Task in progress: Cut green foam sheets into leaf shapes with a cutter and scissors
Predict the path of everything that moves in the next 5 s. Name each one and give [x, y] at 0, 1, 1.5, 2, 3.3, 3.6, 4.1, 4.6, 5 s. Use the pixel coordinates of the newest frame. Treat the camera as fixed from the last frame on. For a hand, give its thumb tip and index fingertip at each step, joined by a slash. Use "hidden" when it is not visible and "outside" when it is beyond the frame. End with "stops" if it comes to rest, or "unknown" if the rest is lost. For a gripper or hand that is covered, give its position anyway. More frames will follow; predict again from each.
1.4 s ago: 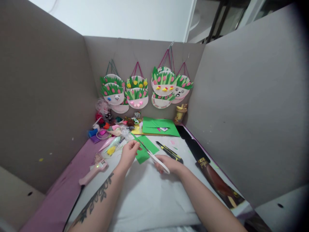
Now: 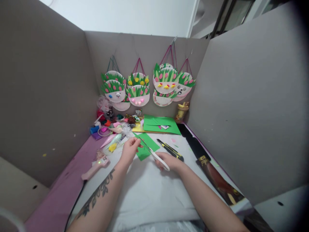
white-handled scissors: [155, 155] [156, 155] [156, 155] [156, 154] [163, 148] [154, 148] [157, 147] stops
green foam leaf piece: [141, 142] [142, 143] [142, 143] [141, 143] [139, 141] [139, 142] [151, 150] [150, 145] [149, 145]
left hand: [141, 140]/[140, 144] [141, 139]/[140, 143] [142, 140]/[140, 145] [141, 139]/[139, 143] [139, 138]/[137, 142] [139, 138]/[136, 142] [146, 142]/[143, 147] [154, 149]/[151, 152] [152, 149]/[147, 153]
right hand: [159, 167]/[157, 164] [158, 166]/[157, 163] [159, 166]/[157, 162] [159, 165]/[158, 162] [160, 152]/[161, 151] [157, 154]/[159, 148] [156, 149]/[154, 152] [152, 153]/[153, 157] [152, 153]/[154, 158]

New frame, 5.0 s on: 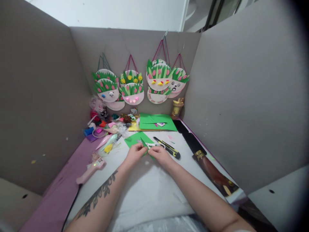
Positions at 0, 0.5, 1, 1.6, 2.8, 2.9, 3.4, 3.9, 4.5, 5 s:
left hand: [148, 148]/[143, 152] [137, 140]/[137, 142] [149, 147]/[143, 152] [146, 144]/[140, 150] [147, 145]/[140, 151] [144, 143]/[138, 149] [137, 138]/[132, 145] [147, 144]/[143, 151] [143, 142]/[140, 145] [144, 142]/[137, 148]
right hand: [148, 151]/[151, 157] [150, 154]/[150, 158] [148, 152]/[151, 155] [150, 148]/[151, 149] [148, 151]/[150, 155] [148, 151]/[150, 154] [152, 146]/[152, 146] [150, 149]/[152, 152] [153, 148]/[154, 151] [149, 150]/[151, 153]

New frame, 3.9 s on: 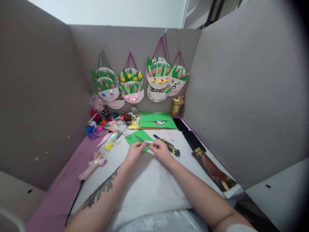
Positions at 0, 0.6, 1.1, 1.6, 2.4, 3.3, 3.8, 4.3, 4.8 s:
white-handled scissors: [148, 143] [148, 143] [148, 143] [148, 143] [148, 143] [144, 139] [150, 145] [161, 139] [163, 141]
green foam leaf piece: [142, 140] [145, 142] [141, 140] [142, 141] [154, 116] [150, 118] stops
brown ice cream package: [213, 169] [213, 169] [213, 169] [213, 169] [213, 169] [213, 169] [213, 169] [213, 169] [202, 158]
thin green foam scraps: hidden hidden hidden hidden [128, 136] [138, 144] hidden hidden hidden
left hand: [147, 142]/[143, 148] [143, 139]/[140, 142] [144, 140]/[137, 146] [143, 139]/[137, 146] [136, 136]/[135, 137] [141, 146]/[141, 143] [142, 152]/[143, 154] stops
right hand: [150, 146]/[151, 149] [152, 145]/[154, 148] [148, 147]/[151, 150] [151, 145]/[151, 146] [155, 124]/[156, 123] [148, 143]/[148, 137] [151, 150]/[152, 145] [163, 144]/[164, 139] [190, 153]/[198, 139]

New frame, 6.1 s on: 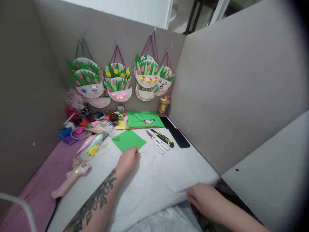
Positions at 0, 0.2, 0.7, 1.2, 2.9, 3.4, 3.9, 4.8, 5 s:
left hand: [137, 153]/[137, 156] [140, 152]/[140, 153] [126, 153]/[131, 151] [127, 153]/[131, 150] [136, 153]/[136, 154] [137, 155]/[136, 153] [137, 155]/[135, 152] [129, 155]/[130, 157] [129, 154]/[129, 155]

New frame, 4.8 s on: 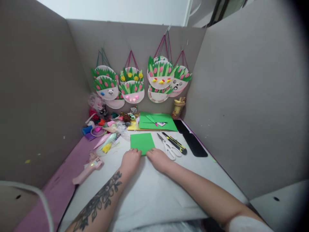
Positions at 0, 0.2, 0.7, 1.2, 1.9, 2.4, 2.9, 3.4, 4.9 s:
square green foam sheet: [142, 143] [143, 142] [147, 138] [146, 139] [141, 142] stops
left hand: [138, 155]/[139, 157] [138, 154]/[138, 156] [125, 150]/[129, 148] [131, 145]/[130, 142] [137, 153]/[138, 156] [135, 153]/[135, 156] [137, 151]/[136, 154] [137, 150]/[135, 151] [139, 155]/[141, 154]
right hand: [150, 157]/[148, 158] [150, 151]/[147, 151] [157, 145]/[156, 145] [155, 147]/[153, 148] [150, 151]/[149, 154] [148, 150]/[147, 152] [148, 149]/[148, 150] [148, 148]/[149, 149] [147, 157]/[140, 154]

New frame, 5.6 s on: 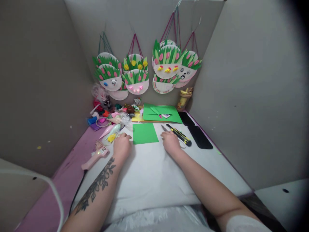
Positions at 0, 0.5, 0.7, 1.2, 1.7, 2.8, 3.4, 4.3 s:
left hand: [127, 142]/[131, 140] [139, 143]/[142, 142] [133, 143]/[138, 142] [138, 142]/[138, 145] [137, 142]/[137, 143] [138, 142]/[138, 146] [137, 142]/[138, 142] [133, 148]/[134, 151]
right hand: [165, 140]/[160, 139] [153, 143]/[148, 141] [157, 141]/[155, 141] [154, 139]/[154, 140] [153, 139]/[154, 138] [150, 140]/[150, 142] [149, 140]/[150, 139] [159, 144]/[157, 145]

